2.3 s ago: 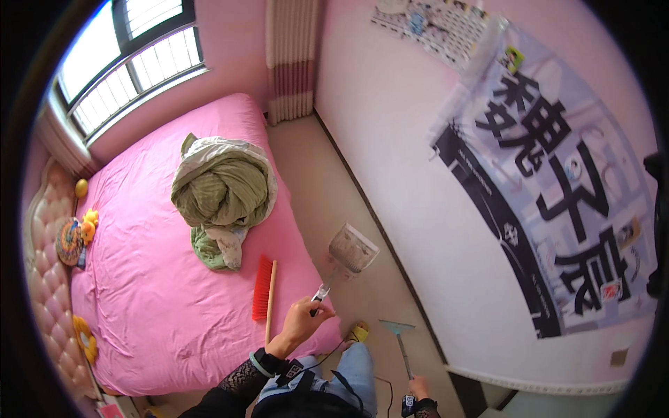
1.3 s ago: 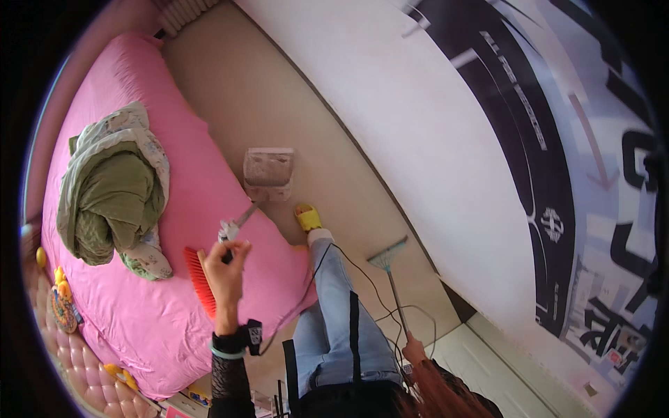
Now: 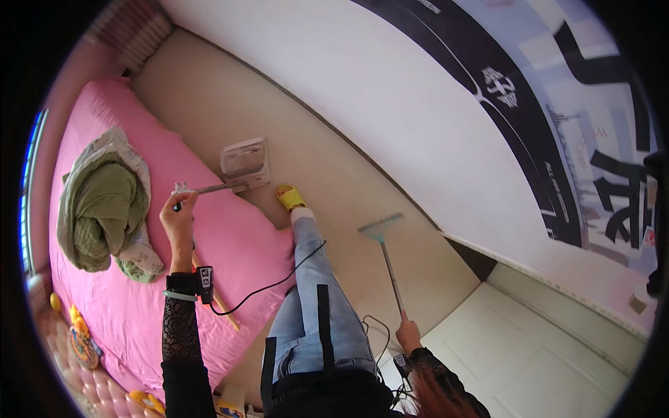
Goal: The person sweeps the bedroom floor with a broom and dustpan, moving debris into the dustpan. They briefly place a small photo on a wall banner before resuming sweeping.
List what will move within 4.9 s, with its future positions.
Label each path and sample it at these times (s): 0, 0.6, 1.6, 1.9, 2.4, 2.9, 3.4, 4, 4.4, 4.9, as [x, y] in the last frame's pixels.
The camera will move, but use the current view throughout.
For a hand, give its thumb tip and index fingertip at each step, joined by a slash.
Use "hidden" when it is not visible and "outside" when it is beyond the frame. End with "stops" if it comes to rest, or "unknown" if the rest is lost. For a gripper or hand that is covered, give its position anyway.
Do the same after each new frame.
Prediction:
teal rubber broom with metal handle: [379, 232] [319, 179] [190, 95] [221, 107] [301, 154] [380, 222] [427, 280] [431, 263] [422, 282] [423, 309]
long-handled grey dustpan: [246, 165] [190, 162] [191, 139] [195, 153] [245, 183] [342, 227] [371, 266] [364, 260] [363, 258] [364, 266]
left hand: [193, 193]/[192, 197] [199, 200]/[199, 197] [220, 239]/[211, 236] [228, 259]/[222, 259] [244, 296]/[239, 298] [277, 308]/[273, 309] [308, 315]/[303, 315] [299, 303]/[296, 304] [295, 298]/[291, 300] [294, 300]/[288, 301]
right hand: [401, 325]/[403, 310] [414, 251]/[405, 236] [259, 132]/[253, 120] [299, 154]/[293, 140] [366, 238]/[363, 220] [407, 308]/[408, 294] [438, 348]/[440, 338] [427, 339]/[429, 330] [423, 368]/[424, 358] [428, 378]/[430, 368]

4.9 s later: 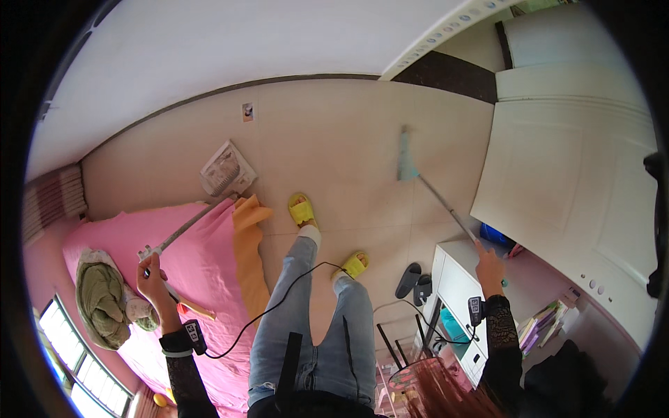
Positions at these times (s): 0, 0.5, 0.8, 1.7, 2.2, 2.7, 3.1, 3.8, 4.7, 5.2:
teal rubber broom with metal handle: [408, 167] [381, 245] [453, 190] [370, 320] [405, 268] [479, 162] [477, 222] [524, 125] [486, 223] [486, 236]
long-handled grey dustpan: [228, 172] [233, 180] [253, 182] [314, 144] [313, 141] [316, 134] [320, 131] [336, 132] [358, 154] [358, 154]
left hand: [154, 255]/[155, 259] [179, 272]/[179, 275] [207, 273]/[207, 276] [258, 147]/[248, 151] [251, 140]/[238, 146] [235, 155]/[225, 163] [242, 169]/[234, 177] [328, 184]/[320, 192] [382, 146]/[378, 138] [589, 282]/[592, 285]
right hand: [482, 260]/[476, 244] [470, 289]/[460, 280] [490, 260]/[488, 246] [332, 362]/[331, 361] [353, 249]/[357, 246] [421, 222]/[427, 214] [446, 226]/[445, 228] [498, 180]/[497, 169] [450, 240]/[448, 235] [458, 246]/[456, 249]

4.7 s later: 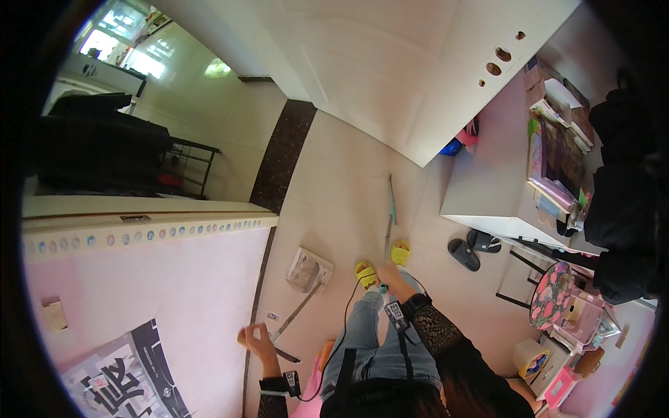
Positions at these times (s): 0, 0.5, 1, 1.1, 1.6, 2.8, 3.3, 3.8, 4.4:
teal rubber broom with metal handle: [392, 210] [413, 205] [474, 197] [478, 194] [456, 181] [417, 183] [445, 168] [427, 151] [370, 130]
white panel door: [397, 68] [397, 68] outside outside [273, 59] [216, 159] [232, 147] [229, 151] [222, 176]
left hand: [263, 325]/[259, 326] [460, 130]/[463, 127] [520, 69]/[520, 66] [516, 75]/[519, 71] [453, 140]/[459, 137] [323, 250]/[313, 249] [316, 253]/[302, 253] [315, 257]/[301, 258] [298, 310]/[291, 311]
right hand: [379, 268]/[380, 261] [398, 252]/[400, 255] [458, 248]/[457, 250] [461, 230]/[459, 230] [427, 240]/[430, 235] [462, 253]/[460, 239] [461, 242]/[462, 228] [461, 220]/[459, 209] [411, 177]/[406, 168]

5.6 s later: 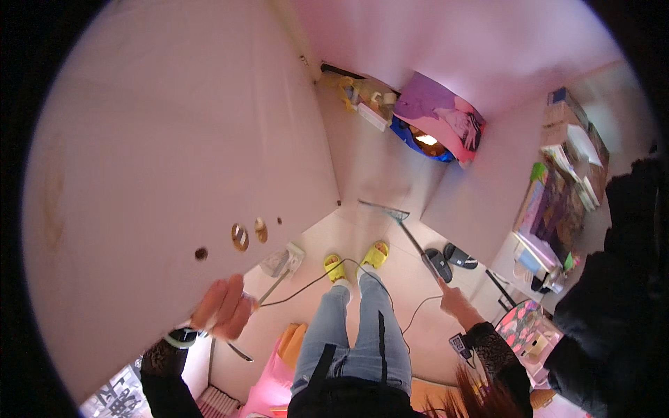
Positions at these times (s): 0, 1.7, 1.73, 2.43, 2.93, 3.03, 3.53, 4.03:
teal rubber broom with metal handle: [396, 215] [256, 180] [249, 174] [267, 212] [262, 153] [248, 134] [264, 205] [225, 138]
long-handled grey dustpan: [283, 261] [262, 257] [261, 257] [259, 257] [262, 263] [267, 265] [286, 266] [271, 243]
white panel door: [183, 157] [387, 57] stops
left hand: [256, 299]/[241, 303] [248, 335]/[247, 336] [248, 334]/[247, 335] [265, 331]/[261, 332] [281, 328]/[279, 331] [286, 332]/[283, 335] [307, 343]/[304, 346] [280, 320]/[276, 322]
right hand: [444, 299]/[442, 277] [258, 225]/[259, 227] [257, 216]/[259, 220] [361, 185]/[349, 179] [308, 90]/[301, 97] [302, 92]/[294, 96] [305, 139]/[300, 147] [276, 91]/[269, 95]

